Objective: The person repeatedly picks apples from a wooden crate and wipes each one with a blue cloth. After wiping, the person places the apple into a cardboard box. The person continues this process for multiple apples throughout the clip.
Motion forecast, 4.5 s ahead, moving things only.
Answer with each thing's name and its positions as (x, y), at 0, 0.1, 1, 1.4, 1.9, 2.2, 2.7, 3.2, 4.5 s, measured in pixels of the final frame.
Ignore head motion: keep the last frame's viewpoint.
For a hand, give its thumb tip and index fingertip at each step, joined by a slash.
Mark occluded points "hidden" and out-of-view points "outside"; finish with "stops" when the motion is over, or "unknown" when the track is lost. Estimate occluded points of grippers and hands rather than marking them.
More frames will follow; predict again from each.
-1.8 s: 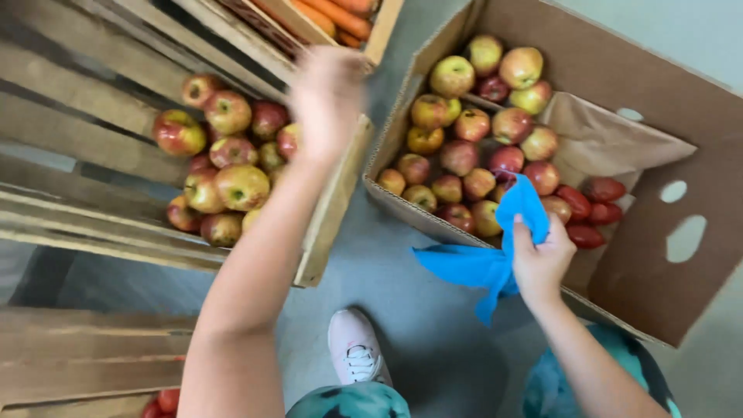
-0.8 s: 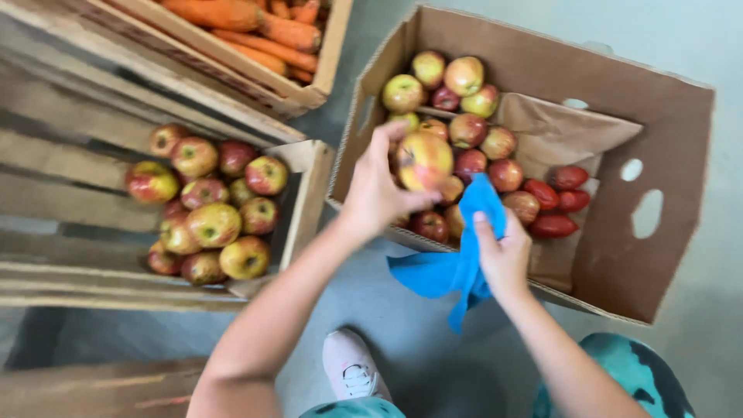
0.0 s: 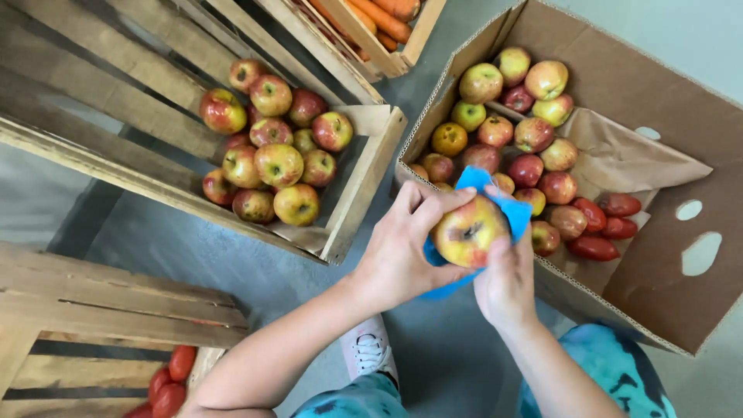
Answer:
blue cloth: (493, 203) (494, 218) (500, 203) (488, 233) (487, 235) (496, 224) (503, 212) (488, 246) (510, 278)
yellow apple with red streaks: (469, 231) (470, 243) (489, 244) (479, 247) (469, 237) (491, 246) (477, 242) (474, 241) (481, 245)
left hand: (470, 271)/(471, 191) (478, 292)/(471, 198) (504, 279)/(487, 198) (497, 285)/(472, 194) (490, 252)/(475, 194) (502, 286)/(475, 199) (491, 273)/(475, 204) (489, 274)/(471, 199) (493, 273)/(477, 193)
right hand: (493, 239)/(493, 191) (472, 288)/(495, 201) (504, 257)/(512, 210) (499, 239)/(495, 205) (439, 290)/(498, 197) (511, 281)/(487, 180) (528, 240)/(505, 199) (499, 279)/(495, 214) (489, 283)/(516, 260)

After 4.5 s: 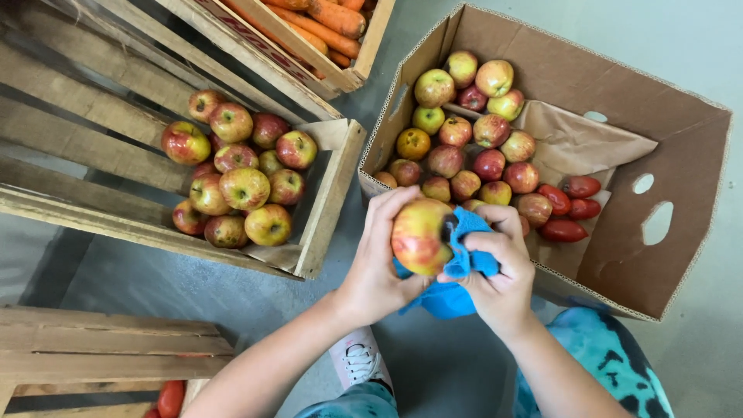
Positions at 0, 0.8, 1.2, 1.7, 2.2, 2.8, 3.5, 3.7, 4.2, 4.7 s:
blue cloth: (459, 265) (473, 267) (484, 257) (451, 236) (442, 292) (468, 254) (449, 249) (457, 247) (454, 243) (465, 252)
yellow apple with red streaks: (423, 236) (429, 274) (429, 258) (432, 214) (441, 245) (297, 213) (164, 184) stops
large red and pale green apple: (445, 160) (445, 160) (445, 160) (445, 160) (445, 160) (445, 160) (445, 160) (453, 156) (482, 142) (445, 224)
left hand: (443, 261)/(414, 187) (454, 328)/(440, 231) (449, 313)/(426, 209) (449, 247)/(430, 224) (439, 285)/(441, 213) (191, 149)/(159, 123) (453, 140)/(446, 139) (463, 154)/(454, 139) (475, 169)/(481, 125) (450, 253)/(439, 189)
right hand: (439, 272)/(464, 247) (456, 329)/(463, 273) (471, 290)/(487, 249) (483, 211)/(472, 172) (428, 251)/(448, 212) (499, 212)/(508, 205) (472, 246)/(486, 235) (472, 244)/(487, 237) (484, 238)/(495, 236) (479, 318)/(478, 320)

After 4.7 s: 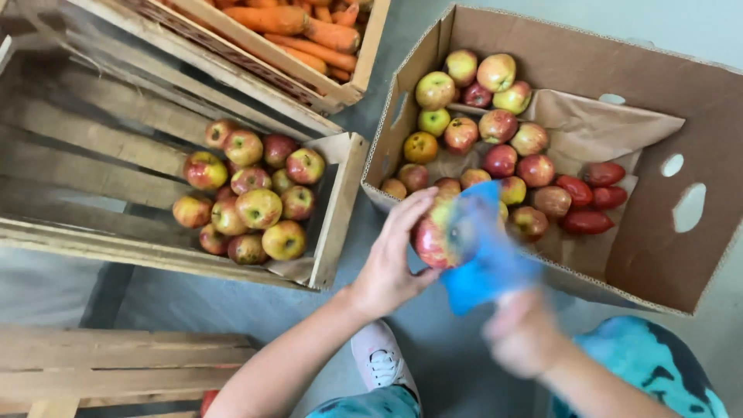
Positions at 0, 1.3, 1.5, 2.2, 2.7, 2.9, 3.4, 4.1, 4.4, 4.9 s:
blue cloth: (482, 253) (465, 318) (472, 331) (496, 307) (491, 290) (489, 312) (474, 292) (480, 287) (482, 283) (471, 310)
large red and pale green apple: (441, 235) (465, 264) (481, 278) (474, 259) (460, 262) (463, 261) (442, 264) (444, 282) (443, 281) (481, 240)
left hand: (451, 262)/(430, 201) (479, 291)/(460, 251) (483, 322)/(478, 269) (473, 301)/(468, 242) (472, 295)/(484, 236) (469, 313)/(477, 227) (441, 221)/(452, 233) (457, 222)/(459, 239) (437, 227)/(449, 252) (482, 277)/(486, 229)
right hand: (501, 320)/(500, 323) (493, 208)/(457, 205) (490, 207)/(459, 205) (485, 230)/(476, 213) (482, 272)/(466, 223) (485, 285)/(460, 240) (454, 286)/(450, 247) (461, 293)/(458, 250) (458, 289)/(451, 240) (546, 209)/(490, 204)

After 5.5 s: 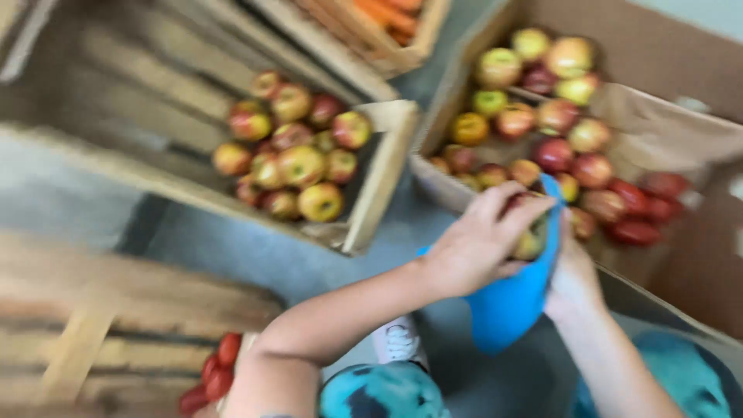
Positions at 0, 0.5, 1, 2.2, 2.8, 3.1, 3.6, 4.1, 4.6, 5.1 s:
blue cloth: (511, 293) (533, 235) (524, 236) (526, 238) (526, 238) (525, 240) (530, 236) (543, 235) (544, 238) (560, 219)
large red and pale green apple: (526, 230) (246, 118) (234, 164) (236, 160) (191, 165) (191, 162) stops
red-yellow apple with brown spot: (492, 176) (492, 176) (492, 176) (492, 176) (492, 176) (492, 176) (492, 176) (501, 176) (597, 142) (545, 234)
left hand: (522, 267)/(547, 203) (283, 147)/(269, 110) (239, 193)/(226, 160) (256, 197)/(233, 166) (230, 154)/(195, 151) (195, 142)/(184, 142) (418, 126)/(420, 120) (508, 177)/(504, 167) (580, 168)/(605, 115) (537, 249)/(561, 225)
right hand: (555, 217)/(538, 208) (565, 204)/(576, 207) (553, 206)/(566, 201) (556, 211)/(565, 204) (558, 207)/(567, 199) (557, 206)/(566, 199) (553, 221)/(564, 218) (552, 238)/(569, 251) (566, 230)/(574, 229) (573, 197)/(542, 186)

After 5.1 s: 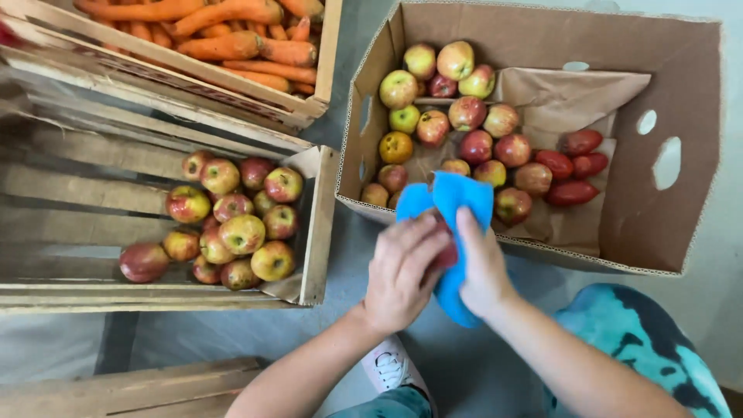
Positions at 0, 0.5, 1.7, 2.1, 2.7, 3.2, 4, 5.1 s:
blue cloth: (453, 226) (472, 202) (442, 209) (453, 213) (444, 218) (447, 227) (488, 235) (494, 253)
red-yellow apple with brown spot: (439, 246) (468, 242) (438, 240) (441, 241) (474, 266) (490, 257) (465, 276) (472, 284)
left hand: (446, 258)/(447, 234) (470, 270)/(462, 213) (449, 251)/(439, 232) (446, 247)/(446, 234) (479, 311)/(486, 288) (459, 284)/(426, 232) (484, 320)/(431, 231) (496, 328)/(453, 242)
right hand: (450, 206)/(434, 199) (484, 194)/(477, 197) (465, 215)/(475, 172) (468, 215)/(453, 203) (493, 212)/(454, 217) (532, 219)/(491, 205) (559, 252)/(475, 241) (571, 296)/(522, 255)

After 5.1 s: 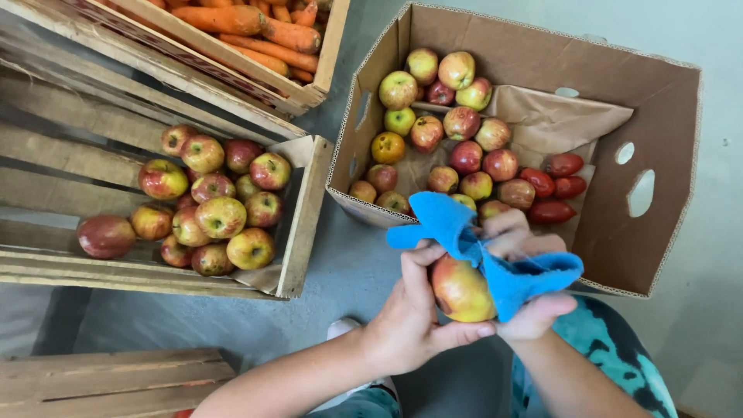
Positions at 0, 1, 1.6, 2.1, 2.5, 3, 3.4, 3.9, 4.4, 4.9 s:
blue cloth: (493, 258) (536, 271) (509, 245) (494, 266) (469, 303) (484, 266) (463, 284) (465, 302) (470, 266) (431, 217)
red-yellow apple with brown spot: (464, 288) (485, 310) (485, 281) (474, 240) (475, 247) (455, 268) (442, 272) (448, 277) (453, 288) (445, 252)
left hand: (486, 333)/(449, 244) (473, 337)/(466, 281) (507, 325)/(480, 242) (461, 271)/(451, 205) (479, 293)/(462, 218) (460, 317)/(457, 225) (461, 312)/(447, 244) (464, 313)/(455, 249) (470, 325)/(460, 260) (466, 283)/(445, 225)
right hand: (568, 306)/(520, 263) (605, 316)/(550, 272) (576, 246)/(520, 207) (523, 221)/(504, 207) (514, 238)/(477, 226) (513, 235)/(474, 213) (463, 272)/(443, 218) (472, 293)/(450, 219) (436, 260)/(444, 228) (477, 216)/(438, 222)

